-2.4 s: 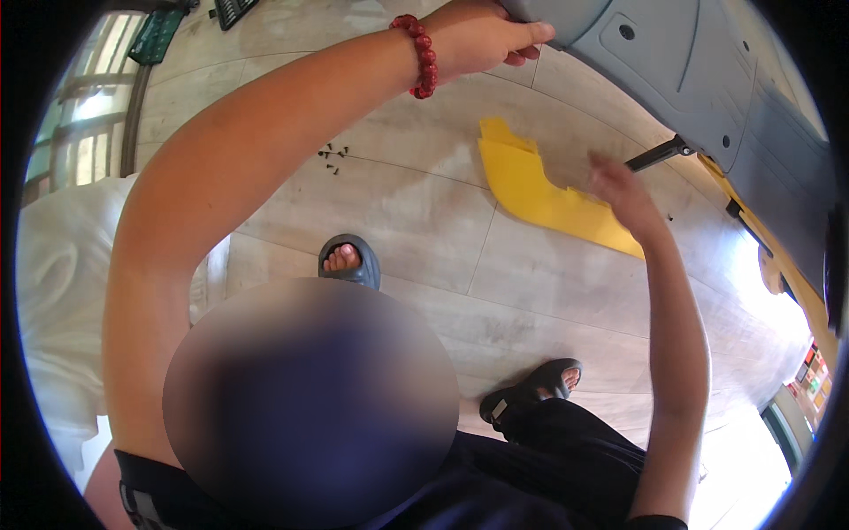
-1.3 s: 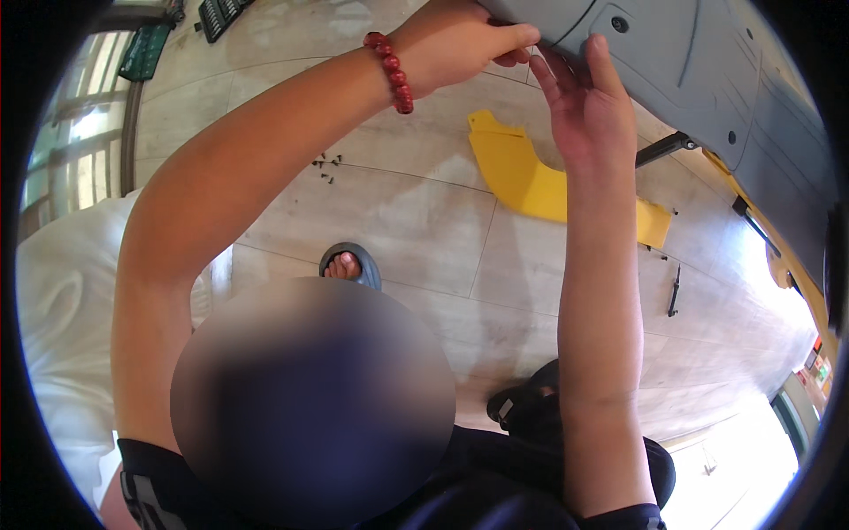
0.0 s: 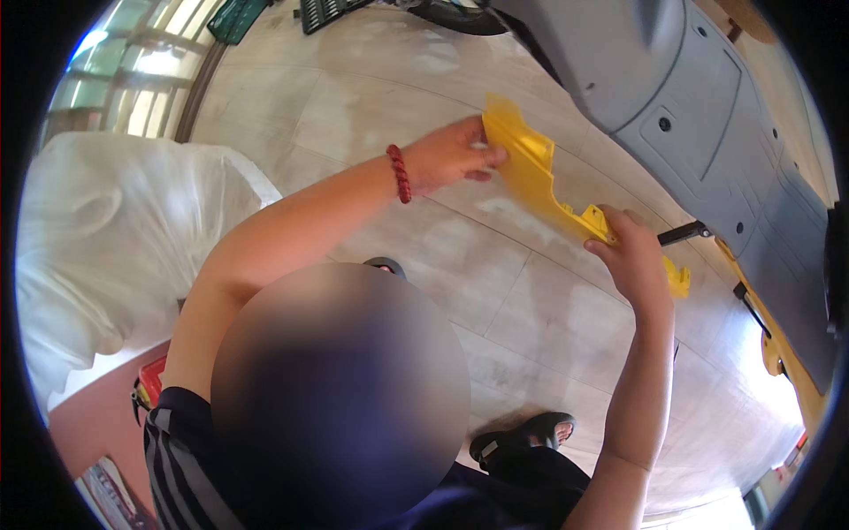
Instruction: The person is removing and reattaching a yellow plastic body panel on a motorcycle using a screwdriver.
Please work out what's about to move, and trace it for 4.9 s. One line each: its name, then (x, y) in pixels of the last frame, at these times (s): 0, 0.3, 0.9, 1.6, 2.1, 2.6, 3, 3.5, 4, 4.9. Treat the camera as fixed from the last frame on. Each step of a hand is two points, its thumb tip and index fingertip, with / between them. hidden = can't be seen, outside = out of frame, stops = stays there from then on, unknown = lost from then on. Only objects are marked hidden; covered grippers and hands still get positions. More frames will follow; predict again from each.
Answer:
yellow plastic side panel: (554, 209) (540, 155) (587, 166) (604, 161) (614, 153) (618, 157) (600, 149) (597, 153) (621, 164) (649, 189)
left hand: (504, 152)/(511, 133) (469, 86)/(485, 62) (531, 99)/(536, 83) (543, 89)/(542, 71) (549, 71)/(539, 59) (553, 71)/(542, 62) (538, 69)/(532, 56) (530, 83)/(530, 71) (598, 138)/(598, 148) (601, 135)/(603, 122)
right hand: (593, 246)/(602, 212) (628, 233)/(646, 204) (657, 242)/(675, 216) (671, 235)/(689, 213) (680, 225)/(707, 216) (681, 227)/(706, 218) (666, 227)/(690, 216) (655, 220)/(678, 210) (648, 216)/(669, 208) (666, 211)/(688, 192)

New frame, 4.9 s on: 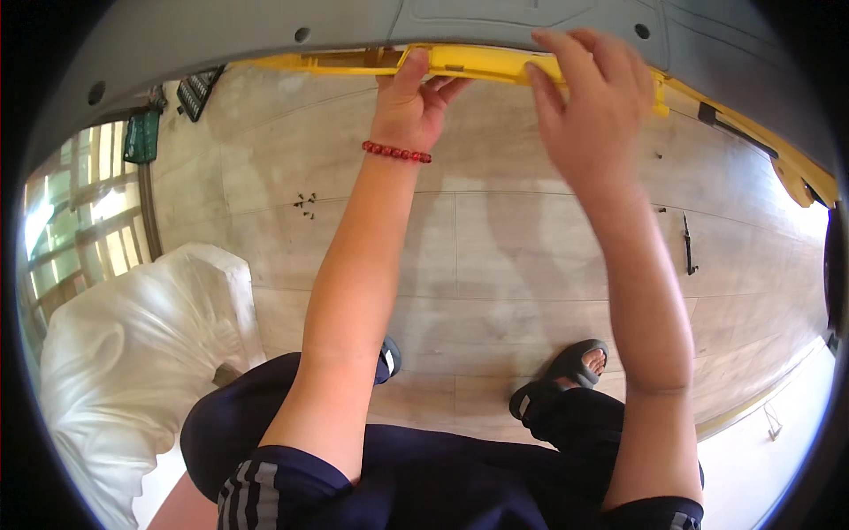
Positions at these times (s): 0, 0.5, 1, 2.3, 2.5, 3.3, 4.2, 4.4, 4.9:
yellow plastic side panel: (454, 61) (460, 60) (470, 49) (492, 46) (493, 46) (508, 54) stops
left hand: (415, 47)/(426, 33) (435, 44)/(443, 37) (427, 30)/(431, 15) (464, 36)/(429, 16) (460, 41)/(428, 21) (430, 48)/(465, 18) (474, 49)/(484, 25) (478, 51)/(479, 24) (475, 50)/(488, 28)
right hand: (527, 69)/(526, 31) (541, 27)/outside (552, 46)/outside (513, 46)/outside (507, 45)/(474, 0) (667, 98)/(670, 39) (647, 52)/(627, 9) (633, 69)/(612, 11) (597, 68)/outside

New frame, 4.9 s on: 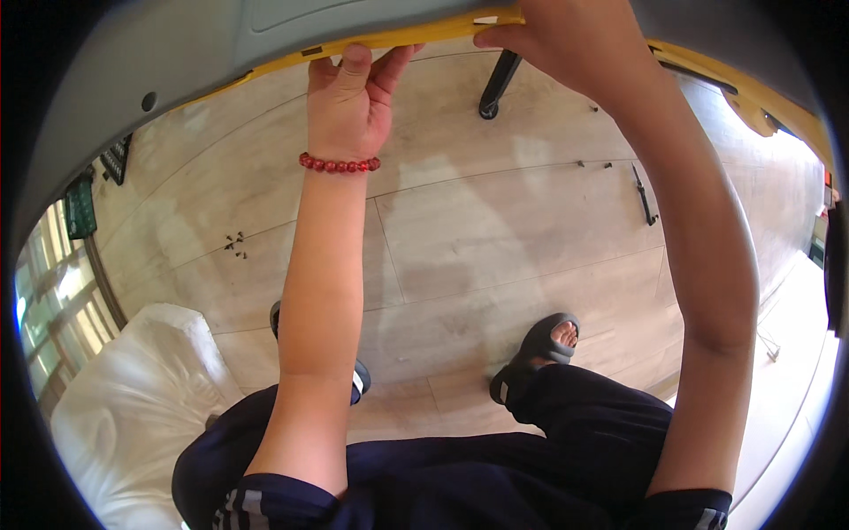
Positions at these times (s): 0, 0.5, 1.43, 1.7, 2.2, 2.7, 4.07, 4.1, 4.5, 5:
yellow plastic side panel: (382, 38) (388, 48) (432, 20) (442, 20) (395, 35) (374, 37) (355, 42) stops
left hand: (346, 46)/(366, 15) (339, 56)/(350, 23) (404, 32)/outside (409, 30)/outside (313, 53)/outside (271, 91)/(278, 86) (213, 91)/(217, 60) (213, 92)/(215, 62) (165, 98)/(151, 78) (167, 106)/(164, 75)
right hand: (497, 27)/outside (500, 44)/(492, 32) (464, 11)/(457, 3) outside outside outside (552, 13)/(507, 5) (554, 13)/(509, 4) (583, 13)/outside (551, 21)/outside

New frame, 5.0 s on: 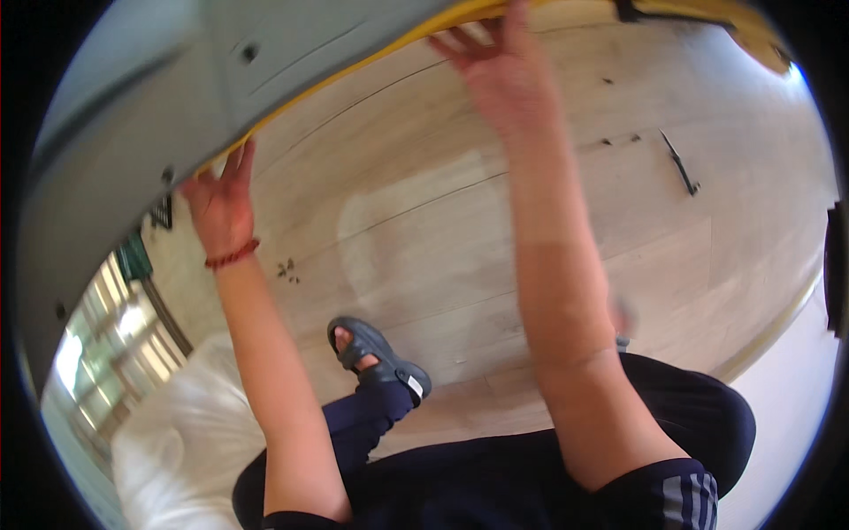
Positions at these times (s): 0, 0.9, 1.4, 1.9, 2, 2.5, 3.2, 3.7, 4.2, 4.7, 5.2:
yellow plastic side panel: (338, 74) (337, 53) (398, 37) (437, 14) (401, 38) (406, 38) (428, 33) (439, 30) (433, 26) (429, 27) (417, 32)
left hand: (190, 167)/(181, 138) (151, 159)/(172, 135) (253, 189)/(257, 184) (419, 7)/outside outside outside outside outside outside outside outside

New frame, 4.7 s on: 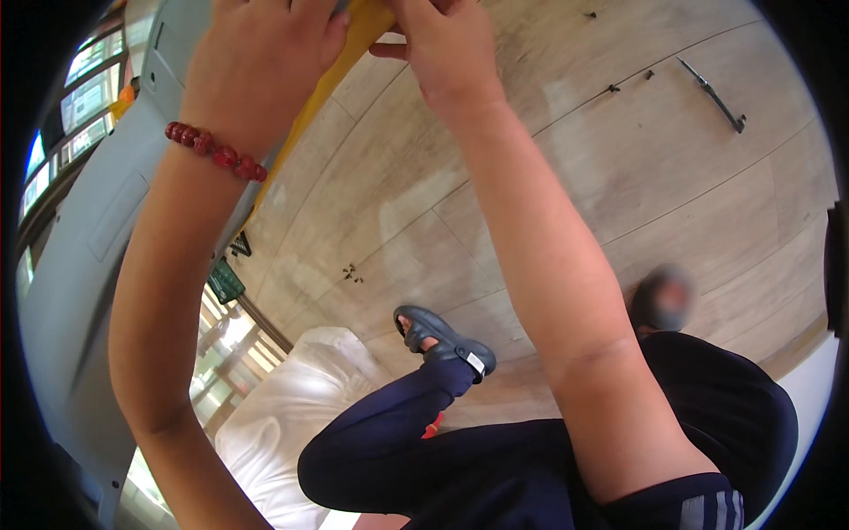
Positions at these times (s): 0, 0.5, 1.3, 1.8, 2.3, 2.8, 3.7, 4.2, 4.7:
yellow plastic side panel: (332, 77) (324, 86) (358, 47) (362, 16) (363, 12) (382, 4) (360, 15) (297, 136) (298, 142)
left hand: (321, 22)/outside (319, 28)/outside (339, 18)/outside (347, 17)/outside (352, 16)/outside (349, 20)/outside (357, 21)/outside (323, 188)/(322, 171) (239, 231)/(242, 206)
right hand: outside outside/(393, 2) outside outside outside outside (361, 25)/(355, 7) (350, 5)/(382, 22) outside

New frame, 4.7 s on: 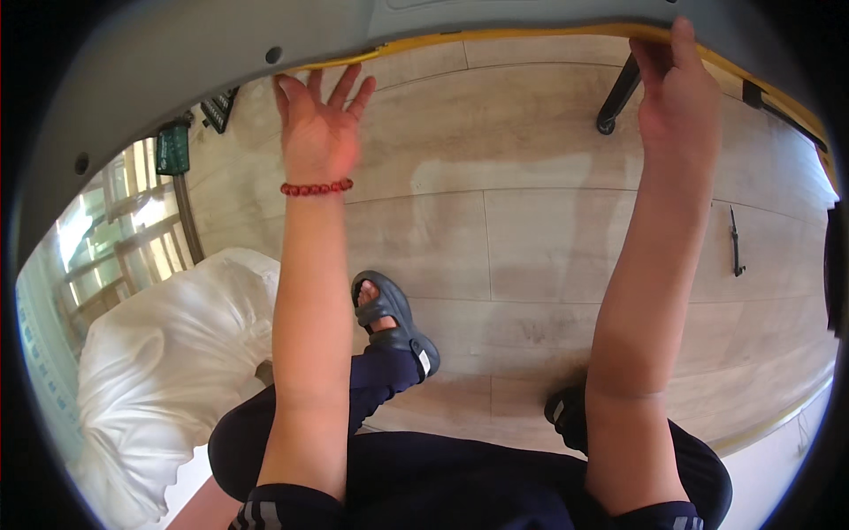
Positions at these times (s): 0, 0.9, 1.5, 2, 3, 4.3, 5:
yellow plastic side panel: (464, 36) (464, 33) (400, 43) (441, 37) (427, 41) (378, 49) (382, 49)
left hand: (288, 73)/(296, 56) (301, 64)/(363, 1) (313, 64)/(368, 2) (293, 56)/(362, 4) (290, 56)/(294, 32) (289, 23)/(276, 14) (295, 20)/(275, 18)
right hand: (682, 24)/(664, 17) (682, 22)/(677, 47) (448, 25)/outside (538, 28)/outside (549, 32)/outside (560, 22)/outside (563, 25)/outside

